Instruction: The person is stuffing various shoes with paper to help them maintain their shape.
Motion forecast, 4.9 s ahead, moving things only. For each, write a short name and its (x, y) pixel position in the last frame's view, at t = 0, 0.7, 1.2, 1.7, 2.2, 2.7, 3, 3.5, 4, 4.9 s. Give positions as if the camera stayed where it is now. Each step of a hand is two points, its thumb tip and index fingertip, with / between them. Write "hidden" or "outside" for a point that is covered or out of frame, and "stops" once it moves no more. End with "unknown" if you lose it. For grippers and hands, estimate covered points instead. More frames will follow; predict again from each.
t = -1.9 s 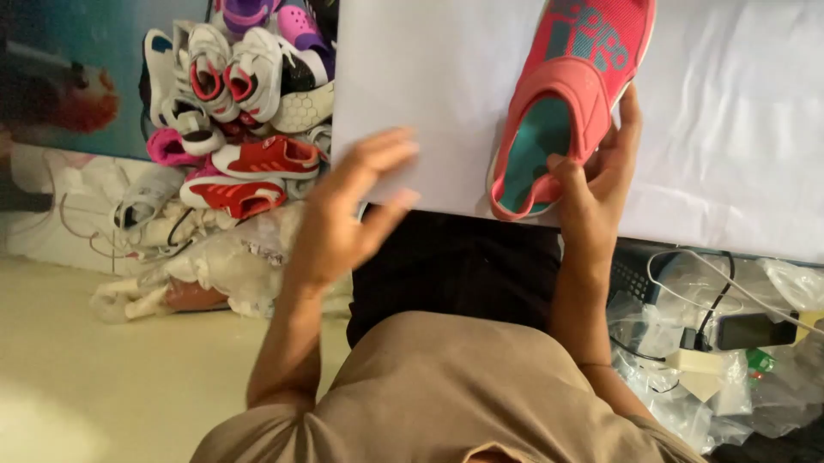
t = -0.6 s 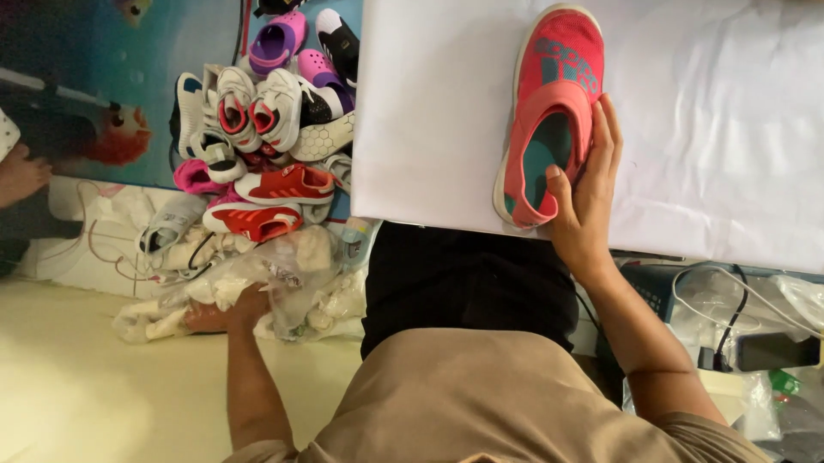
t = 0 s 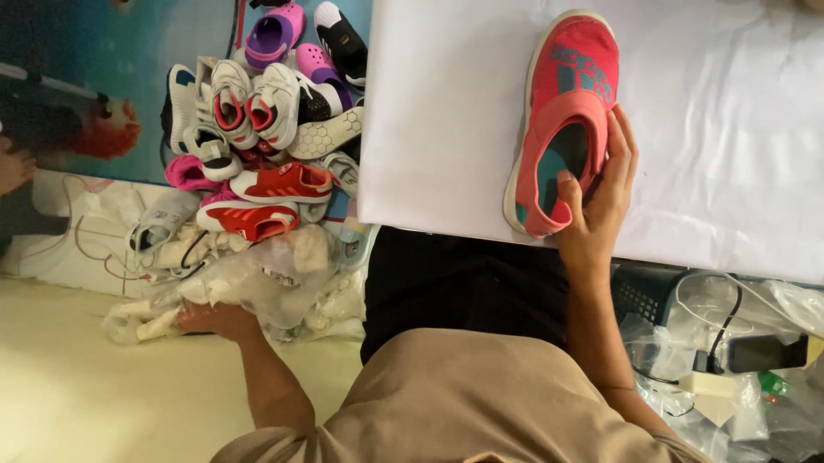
pink Adidas slip-on shoe: (566, 118) (561, 117) (562, 118) (560, 122) (561, 120) (565, 118) (564, 116) (564, 110) (567, 101) (568, 101)
white paper stuffing wad: hidden hidden hidden hidden hidden hidden hidden (323, 174) (567, 154) (550, 139)
left hand: (209, 293)/(162, 312) (251, 282)/(253, 285) (276, 262)/(268, 266) (280, 251)/(264, 261) (285, 272)/(259, 264) (282, 272)/(283, 270) (280, 270)/(277, 271) (278, 218)/(279, 147) (518, 184)/(566, 145) (562, 166)/(581, 148)
right hand: (559, 170)/(605, 114) (558, 165)/(605, 111) (559, 167)/(605, 112) (555, 173)/(601, 117) (551, 174)/(595, 115) (554, 168)/(599, 112) (552, 168)/(598, 112) (581, 147)/(599, 108) (582, 147)/(604, 104) (587, 144)/(601, 114)

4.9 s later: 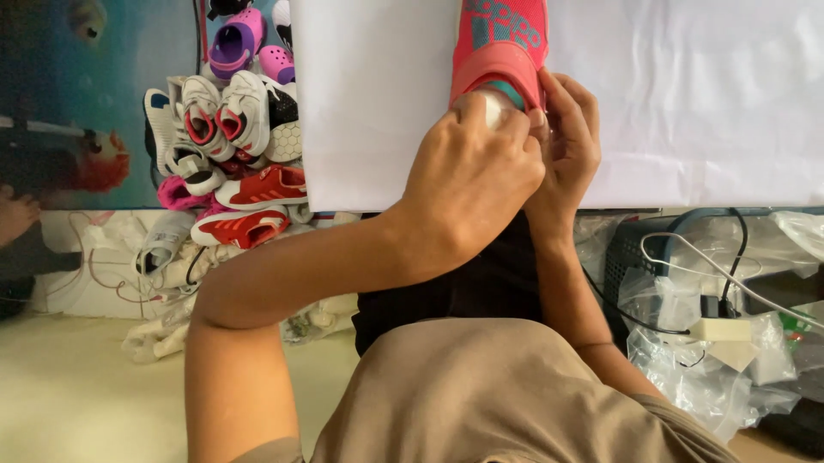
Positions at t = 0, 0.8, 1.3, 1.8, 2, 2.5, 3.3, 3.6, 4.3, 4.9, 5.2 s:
white paper stuffing wad: (487, 111) (494, 110) (508, 130) (501, 117) (498, 113) (498, 112) (508, 97) (515, 93) (518, 88) stops
left hand: (504, 138)/(521, 115) (487, 144)/(513, 126) (488, 159)/(501, 157) (515, 103)/(519, 89) (474, 125)/(492, 82) (460, 131)/(464, 74) (484, 117)/(474, 53) (493, 109)/(482, 53) (489, 112)/(481, 58) (502, 124)/(478, 49) (508, 115)/(471, 53)
right hand: (529, 110)/(536, 75) (528, 116)/(535, 81) (545, 109)/(539, 84) (546, 107)/(545, 80) (520, 125)/(545, 73) (546, 155)/(560, 48) (536, 138)/(568, 18) (541, 117)/(562, 17) (541, 109)/(565, 19) (529, 105)/(537, 24) (522, 116)/(567, 20)

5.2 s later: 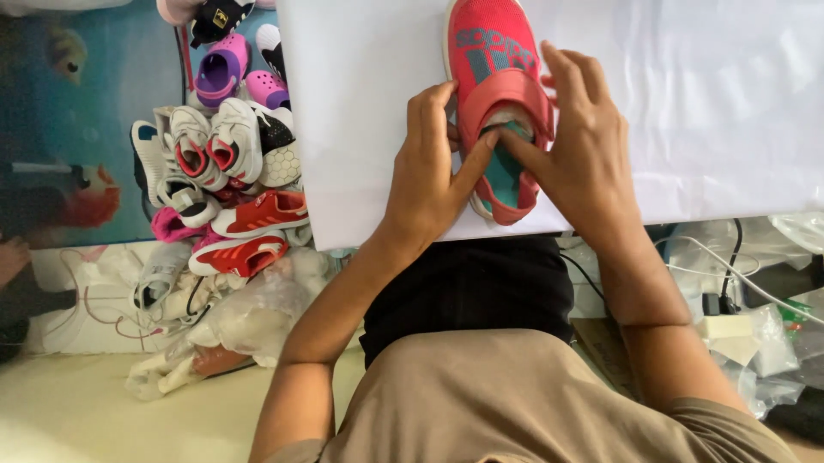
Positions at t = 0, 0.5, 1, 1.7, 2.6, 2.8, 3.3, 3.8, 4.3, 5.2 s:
left hand: (493, 140)/(454, 82) (489, 152)/(465, 99) (493, 146)/(475, 99) (496, 151)/(470, 94) (491, 154)/(460, 84) (492, 160)/(463, 85) (496, 155)/(462, 77) (509, 153)/(479, 73) (497, 144)/(488, 58) (477, 154)/(472, 67)
right hand: (508, 138)/(545, 48) (528, 135)/(570, 48) (531, 128)/(556, 47) (535, 131)/(596, 20) (528, 140)/(584, 33) (530, 134)/(590, 33) (529, 140)/(583, 36) (527, 139)/(539, 66) (526, 143)/(531, 71) (519, 155)/(535, 84)

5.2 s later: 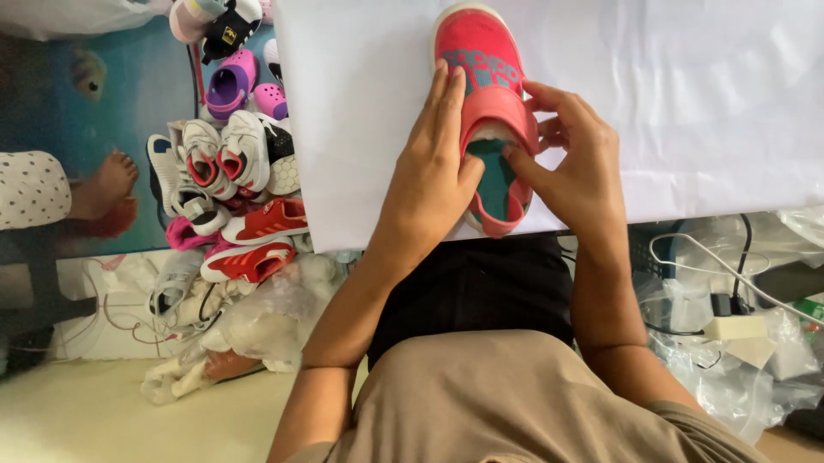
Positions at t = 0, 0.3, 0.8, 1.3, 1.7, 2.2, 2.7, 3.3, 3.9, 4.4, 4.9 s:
white paper stuffing wad: (491, 131) (489, 142) (504, 137) (499, 144) (494, 149) (493, 148) (495, 147) (502, 155) (497, 152) stops
left hand: (469, 159)/(459, 76) (472, 172)/(447, 102) (493, 138)/(495, 135) (508, 139)/(514, 146) (478, 157)/(487, 136) (461, 158)/(456, 146) (464, 159)/(456, 131) (471, 148)/(461, 149) (471, 103)/(448, 50) (485, 183)/(449, 143) (486, 174)/(452, 138)
right hand: (510, 159)/(522, 90) (508, 169)/(559, 79) (511, 160)/(556, 83) (510, 155)/(560, 83) (515, 155)/(564, 82) (512, 158)/(570, 77) (512, 159)/(573, 75) (508, 161)/(566, 79) (496, 164)/(569, 76) (492, 167)/(572, 75) (509, 170)/(572, 78)

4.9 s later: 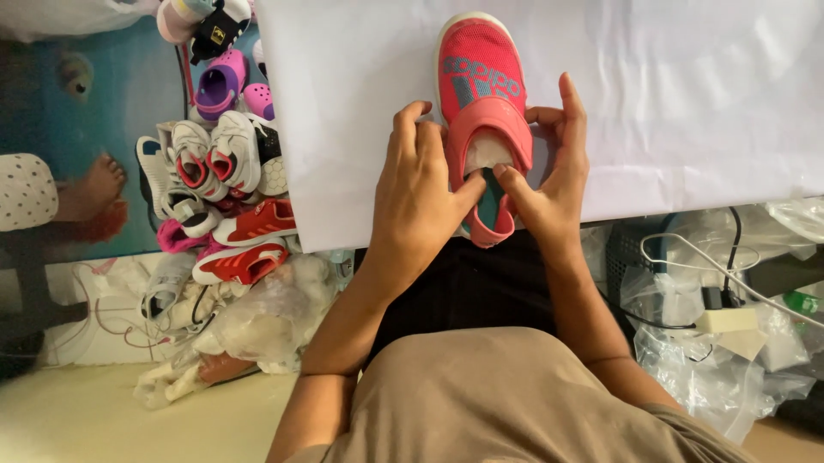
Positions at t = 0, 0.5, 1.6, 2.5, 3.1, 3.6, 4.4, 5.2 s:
white paper stuffing wad: (488, 152) (489, 152) (493, 147) (488, 144) (483, 146) (485, 147) (484, 139) (490, 134)
left hand: (477, 177)/(442, 141) (473, 175)/(440, 141) (503, 177)/(494, 145) (473, 193)/(464, 135) (474, 171)/(447, 140) (485, 177)/(449, 128) (477, 25)/(465, 20) (475, 174)/(447, 139)
right hand: (500, 173)/(562, 80) (497, 175)/(560, 83) (505, 171)/(562, 84) (512, 166)/(561, 84) (503, 159)/(558, 86) (498, 158)/(561, 84) (491, 155)/(557, 88) (498, 151)/(564, 85)

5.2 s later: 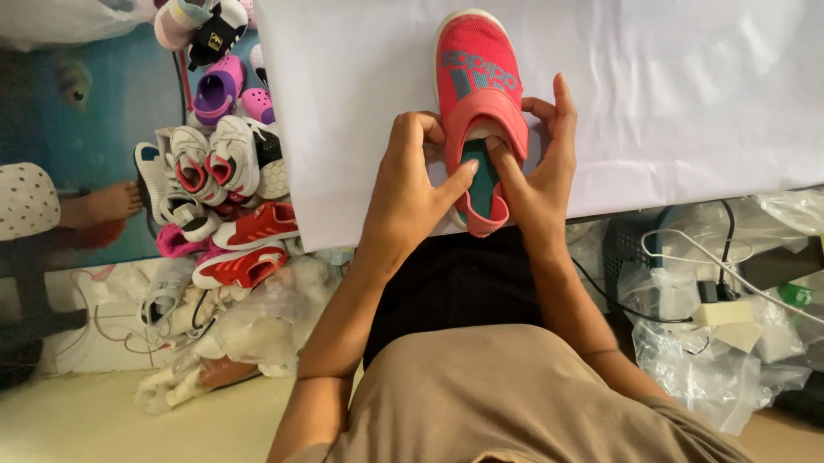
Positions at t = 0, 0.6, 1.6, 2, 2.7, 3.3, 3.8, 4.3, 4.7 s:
white paper stuffing wad: (484, 130) (484, 130) (487, 132) (490, 132) (500, 142) (490, 134) (486, 134) (482, 132) (480, 131)
left hand: (470, 170)/(441, 136) (464, 151)/(440, 115) (474, 154)/(445, 109) (482, 156)/(451, 108) (488, 172)/(460, 114) (473, 156)/(442, 81) (489, 170)/(491, 158) (535, 213)/(493, 157) (537, 211)/(498, 152)
right hand: (493, 147)/(556, 81) (496, 161)/(557, 80) (494, 162)/(559, 79) (489, 166)/(548, 79) (492, 177)/(542, 84) (502, 157)/(558, 85) stops

